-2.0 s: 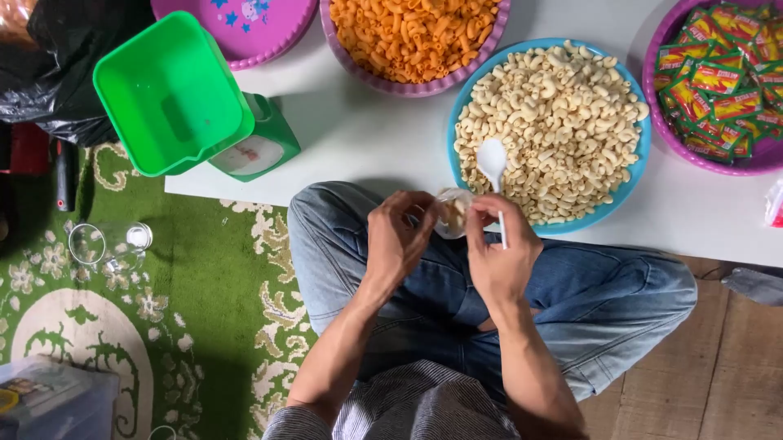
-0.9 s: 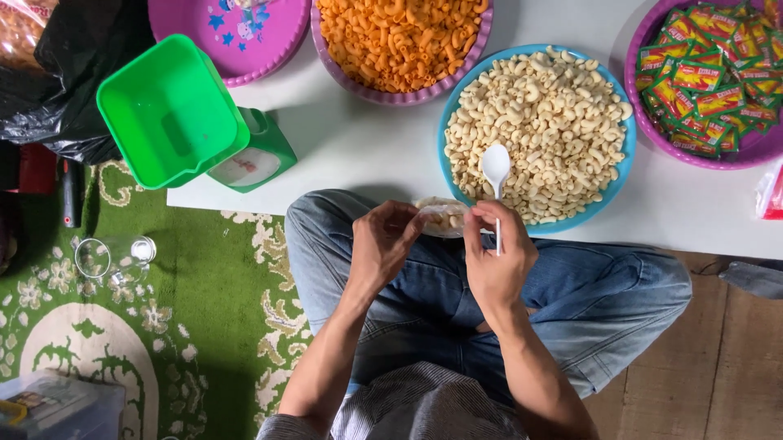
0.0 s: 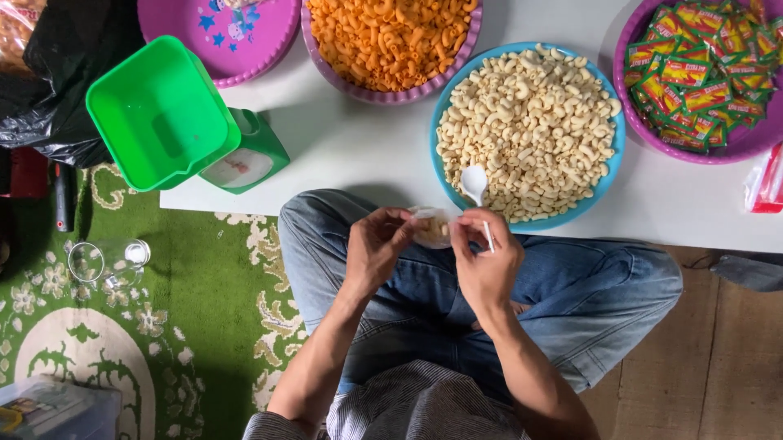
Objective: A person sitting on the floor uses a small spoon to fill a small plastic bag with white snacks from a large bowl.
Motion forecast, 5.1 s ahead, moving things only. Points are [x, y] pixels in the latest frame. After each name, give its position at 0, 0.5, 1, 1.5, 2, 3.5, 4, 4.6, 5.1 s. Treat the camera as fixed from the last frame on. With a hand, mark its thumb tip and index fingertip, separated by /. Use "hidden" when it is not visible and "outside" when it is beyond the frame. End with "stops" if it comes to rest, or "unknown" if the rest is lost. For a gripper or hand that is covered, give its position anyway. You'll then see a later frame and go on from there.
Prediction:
small clear plastic bag: [432, 227] [437, 215] [441, 215] [441, 216] [444, 214] stops
white plastic spoon: [480, 204] [482, 189] [490, 187] [489, 191] [497, 188] [512, 212] [507, 212] [520, 221] [506, 233]
left hand: [417, 223]/[415, 220] [428, 211]/[421, 207] [428, 211]/[418, 208] [428, 211]/[422, 209] [426, 211]/[424, 210] [432, 207]/[430, 196] stops
right hand: [455, 223]/[462, 216] [461, 207]/[471, 196] [466, 208]/[477, 199] [465, 208]/[476, 199] [472, 203]/[481, 197] [524, 216]/[502, 219] [528, 218]/[504, 215] [545, 229]/[523, 223] [536, 246]/[511, 239]

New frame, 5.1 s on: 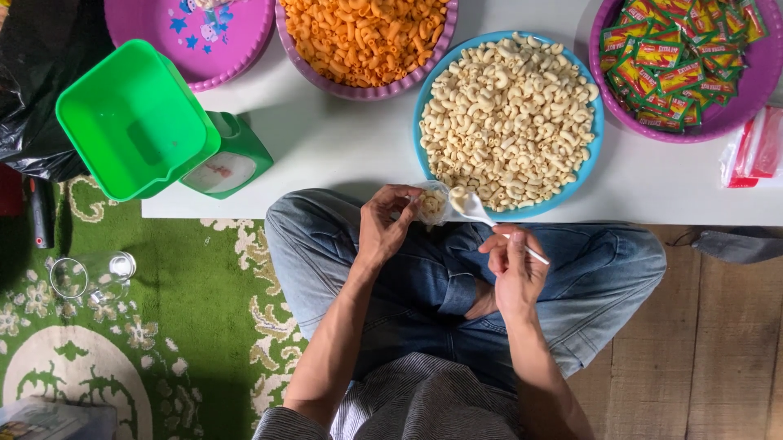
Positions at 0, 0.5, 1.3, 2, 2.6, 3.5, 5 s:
white plastic spoon: [491, 222] [462, 225] [472, 225] [511, 187] [500, 181] [495, 184] [495, 184]
right hand: [520, 233]/[496, 228] [468, 234]/[452, 230] [479, 242]/[463, 237] [531, 193]/[507, 192] [522, 186]/[499, 184] [519, 191]/[497, 188] [513, 196]/[493, 188]

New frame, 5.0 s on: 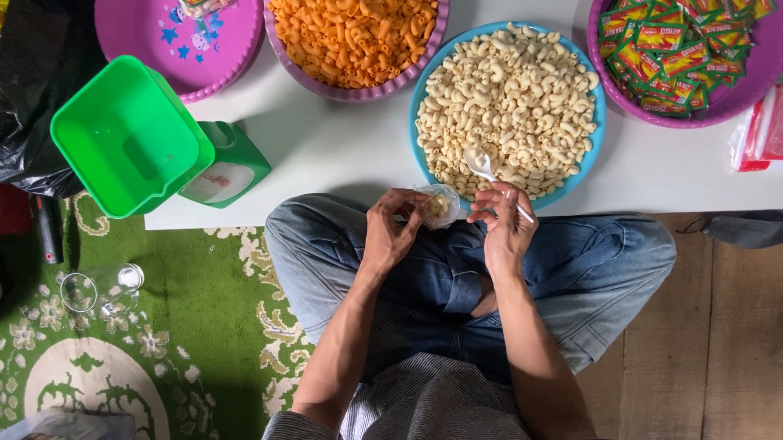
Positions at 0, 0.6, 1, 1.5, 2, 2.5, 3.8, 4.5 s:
white plastic spoon: [494, 180] [497, 210] [465, 228] [449, 230] [459, 229] [511, 212] [508, 191] [506, 194]
right hand: [513, 191]/[493, 184] [519, 223]/[497, 216] [479, 238]/[459, 235] [442, 246]/[435, 239] [456, 254]/[443, 245] [526, 219]/[503, 218] [518, 196]/[495, 198] [523, 203]/[501, 199]

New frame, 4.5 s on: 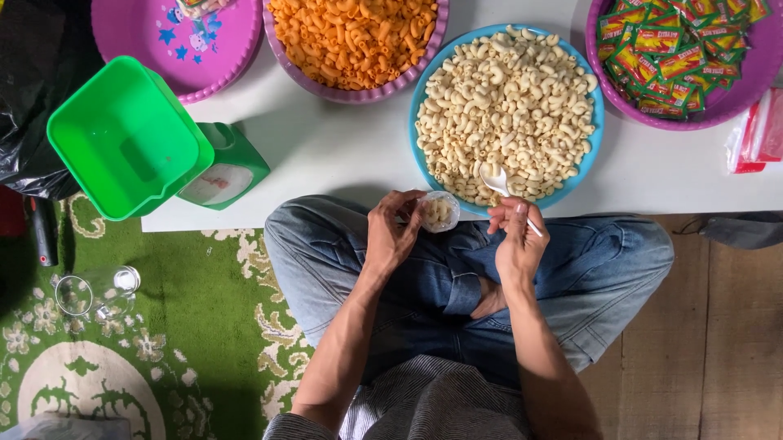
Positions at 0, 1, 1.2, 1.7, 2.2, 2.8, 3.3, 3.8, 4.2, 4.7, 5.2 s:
white plastic spoon: [507, 196] [472, 235] [464, 238] [465, 237] [507, 204] [499, 193] [497, 195] [501, 194] [506, 203] [481, 233] [451, 236]
right hand: [524, 205]/[501, 200] [487, 251]/[462, 249] [464, 258]/[452, 253] [458, 264]/[450, 253] [507, 217]/[494, 214] [497, 201]/[485, 201] [509, 200]/[489, 203] [521, 200]/[497, 202] [528, 211]/[504, 208] [502, 245]/[478, 246] [452, 249]/[441, 248]

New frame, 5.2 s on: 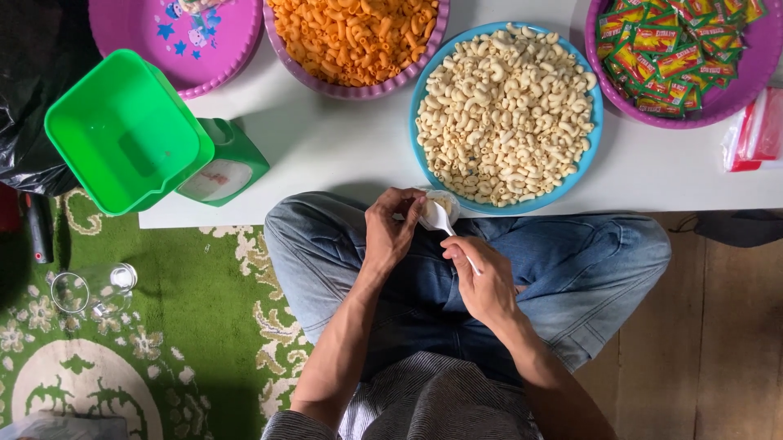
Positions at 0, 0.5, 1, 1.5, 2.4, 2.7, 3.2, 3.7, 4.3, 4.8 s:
small clear plastic bag: [439, 207] [437, 205] [434, 204] [431, 207] [431, 209] [435, 210] [434, 209] [426, 201] [416, 187] [419, 187]
white plastic spoon: [450, 232] [446, 228] [446, 230] [453, 230] [482, 222] [497, 210] [493, 200] [491, 196] stops
left hand: [425, 199]/[424, 191] [421, 196]/[421, 187] [416, 192]/[418, 184] [418, 193]/[419, 188] [420, 193]/[420, 190] [430, 198]/[423, 190] [425, 196]/[423, 191] [415, 184]/[413, 184] [397, 170]/[401, 173] [401, 171]/[402, 174]
right hand: [451, 245]/[440, 245] [438, 244]/[434, 240] [444, 247]/[437, 243] [449, 244]/[440, 242] [495, 231]/[473, 235] [511, 214]/[488, 221] [508, 203]/[485, 206] [508, 202]/[486, 203] [504, 202]/[482, 204] [496, 199]/[477, 200]

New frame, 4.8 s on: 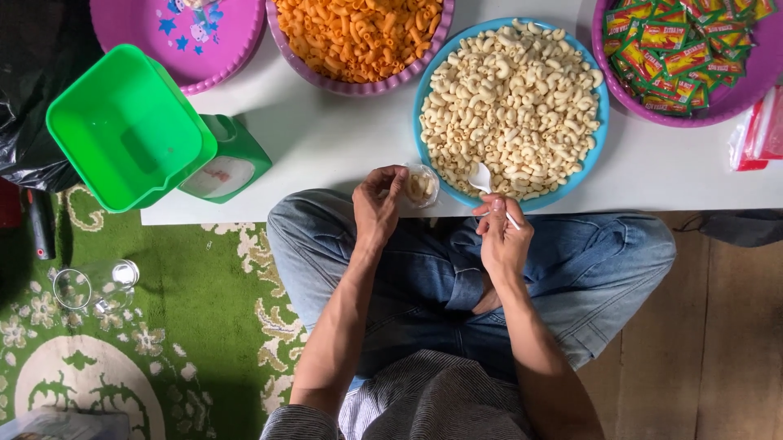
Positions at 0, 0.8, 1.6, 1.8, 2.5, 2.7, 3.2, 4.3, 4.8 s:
white plastic spoon: [491, 193] [495, 190] [497, 191] [497, 193] [489, 212] [463, 216] [441, 213] [433, 214] [434, 214]
right hand: [499, 198]/[480, 199] [513, 194]/[488, 195] [517, 197]/[493, 195] [517, 201]/[494, 198] [514, 223]/[488, 222] [484, 227]/[460, 229] [442, 224]/[431, 223] [426, 226]/[423, 225] [426, 224]/[422, 222]

